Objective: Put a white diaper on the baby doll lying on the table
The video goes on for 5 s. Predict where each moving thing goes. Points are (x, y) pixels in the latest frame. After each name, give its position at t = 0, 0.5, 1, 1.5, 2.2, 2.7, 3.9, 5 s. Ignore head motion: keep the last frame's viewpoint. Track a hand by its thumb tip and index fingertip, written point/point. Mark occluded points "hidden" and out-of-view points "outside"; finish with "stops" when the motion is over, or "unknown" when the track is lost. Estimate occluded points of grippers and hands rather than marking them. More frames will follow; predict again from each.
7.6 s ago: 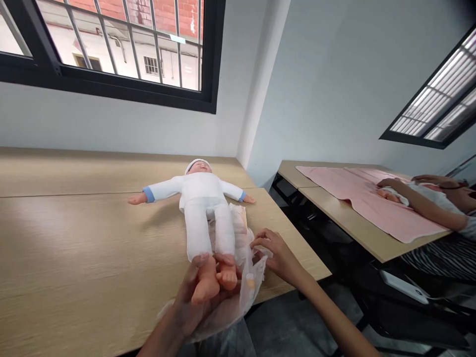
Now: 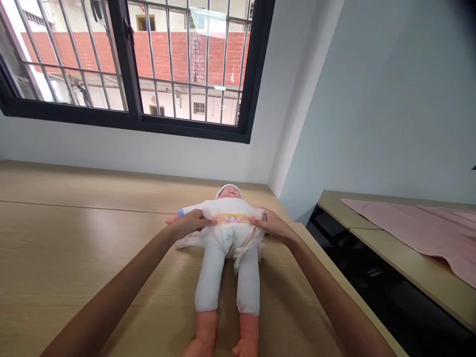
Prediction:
left hand: (218, 223)/(204, 225) (213, 213)/(205, 216) (263, 258)/(267, 245) (250, 245)/(254, 241) (251, 246)/(255, 241) (252, 245)/(264, 234) (257, 244)/(255, 238) (265, 256)/(254, 237)
right hand: (249, 219)/(246, 211) (249, 222)/(250, 217) (266, 238)/(266, 234) (257, 253)/(253, 246) (263, 259)/(257, 245) (272, 237)/(267, 223) (268, 236)/(268, 220) (247, 215)/(246, 206)

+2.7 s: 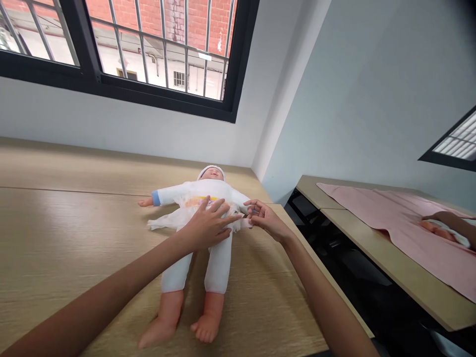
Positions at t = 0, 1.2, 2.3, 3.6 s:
left hand: (229, 228)/(243, 218) (235, 227)/(233, 221) (242, 238)/(232, 221) (241, 239)/(234, 229)
right hand: (250, 220)/(246, 207) (246, 219)/(247, 204) (226, 199)/(226, 190) (225, 203)/(222, 193)

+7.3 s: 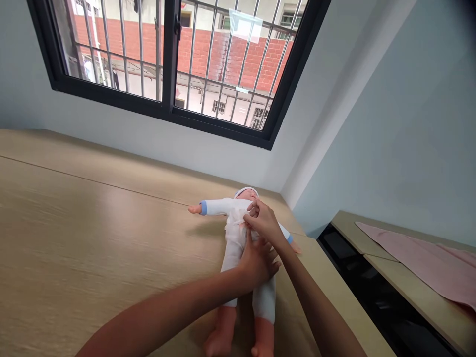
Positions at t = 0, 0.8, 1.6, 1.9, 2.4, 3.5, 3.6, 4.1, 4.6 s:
left hand: (279, 262)/(280, 255) (247, 217)/(241, 220) (248, 222)/(247, 218) (248, 224)/(246, 217) (241, 230)/(237, 225) (248, 221)/(242, 221) (248, 220)/(243, 219) (254, 223)/(251, 223) (248, 220)/(245, 218)
right hand: (248, 217)/(248, 211) (253, 224)/(253, 215) (262, 218)/(266, 206) (273, 230)/(268, 224) (266, 235)/(266, 232) (265, 225)/(266, 230) (264, 225)/(260, 225) (258, 226)/(269, 230) (268, 223)/(264, 220)

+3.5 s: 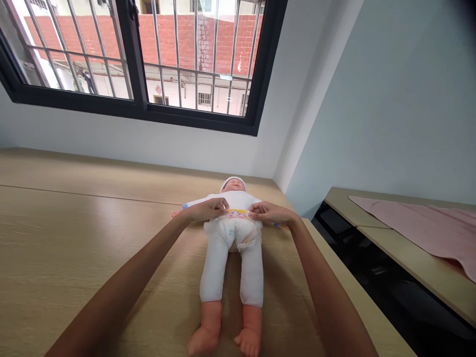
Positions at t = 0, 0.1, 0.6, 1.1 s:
right hand: (246, 215)/(250, 219) (246, 215)/(245, 215) (242, 216)/(254, 219) (253, 212)/(250, 209)

